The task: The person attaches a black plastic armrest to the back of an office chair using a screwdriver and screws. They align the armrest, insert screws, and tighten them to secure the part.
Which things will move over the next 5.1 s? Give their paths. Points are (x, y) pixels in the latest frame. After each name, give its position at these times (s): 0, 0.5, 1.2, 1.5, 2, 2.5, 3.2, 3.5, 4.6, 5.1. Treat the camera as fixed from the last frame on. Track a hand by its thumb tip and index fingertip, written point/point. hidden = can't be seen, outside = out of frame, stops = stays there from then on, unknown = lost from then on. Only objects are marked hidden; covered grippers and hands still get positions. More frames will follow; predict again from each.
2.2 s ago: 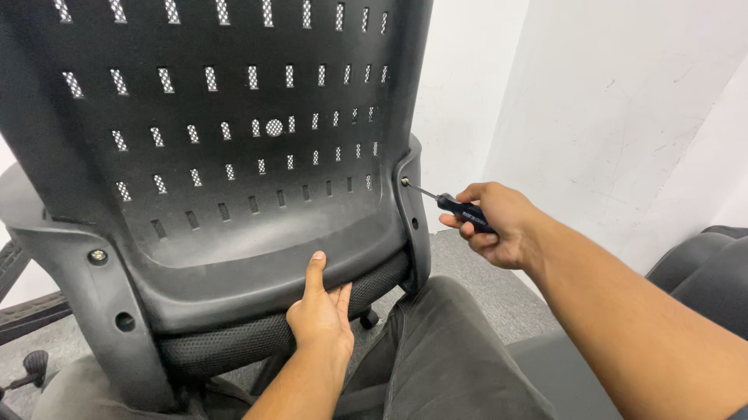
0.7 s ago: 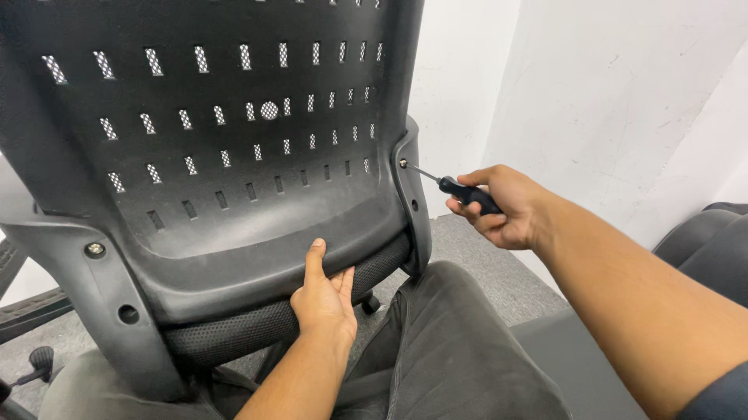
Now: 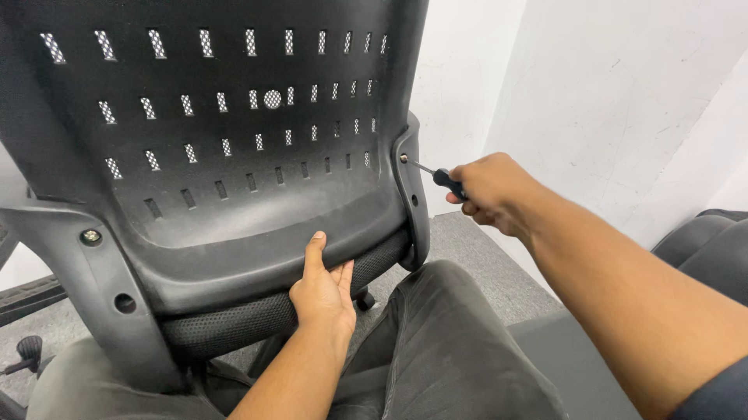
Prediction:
black-handled screwdriver: (450, 182) (455, 186) (463, 174) (461, 185) (456, 176) (455, 178) (454, 176) (461, 186) (451, 169) (463, 182)
right hand: (459, 173)/(453, 187) (457, 181)/(457, 190) (474, 163)/(467, 175) (475, 176)/(470, 189) (461, 171)/(460, 175) (460, 175)/(458, 180) (462, 181)/(461, 178) (473, 176)/(467, 188) (458, 177)/(459, 170) (479, 170)/(472, 181)

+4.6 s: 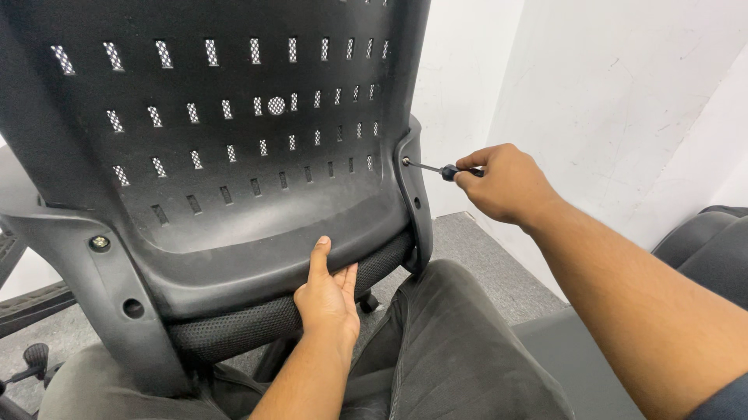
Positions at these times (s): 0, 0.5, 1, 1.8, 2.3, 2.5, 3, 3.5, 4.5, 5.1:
black-handled screwdriver: (453, 173) (466, 185) (454, 176) (454, 174) (453, 175) (458, 185) (451, 176) (448, 176) (463, 182) (463, 184)
right hand: (460, 180)/(461, 173) (481, 173)/(474, 184) (461, 185)/(460, 175) (461, 180)/(458, 174) (462, 180)/(461, 176) (467, 174)/(459, 183) (459, 180)/(456, 175) (457, 178)/(453, 173) (464, 180)/(463, 188) (474, 175)/(459, 180)

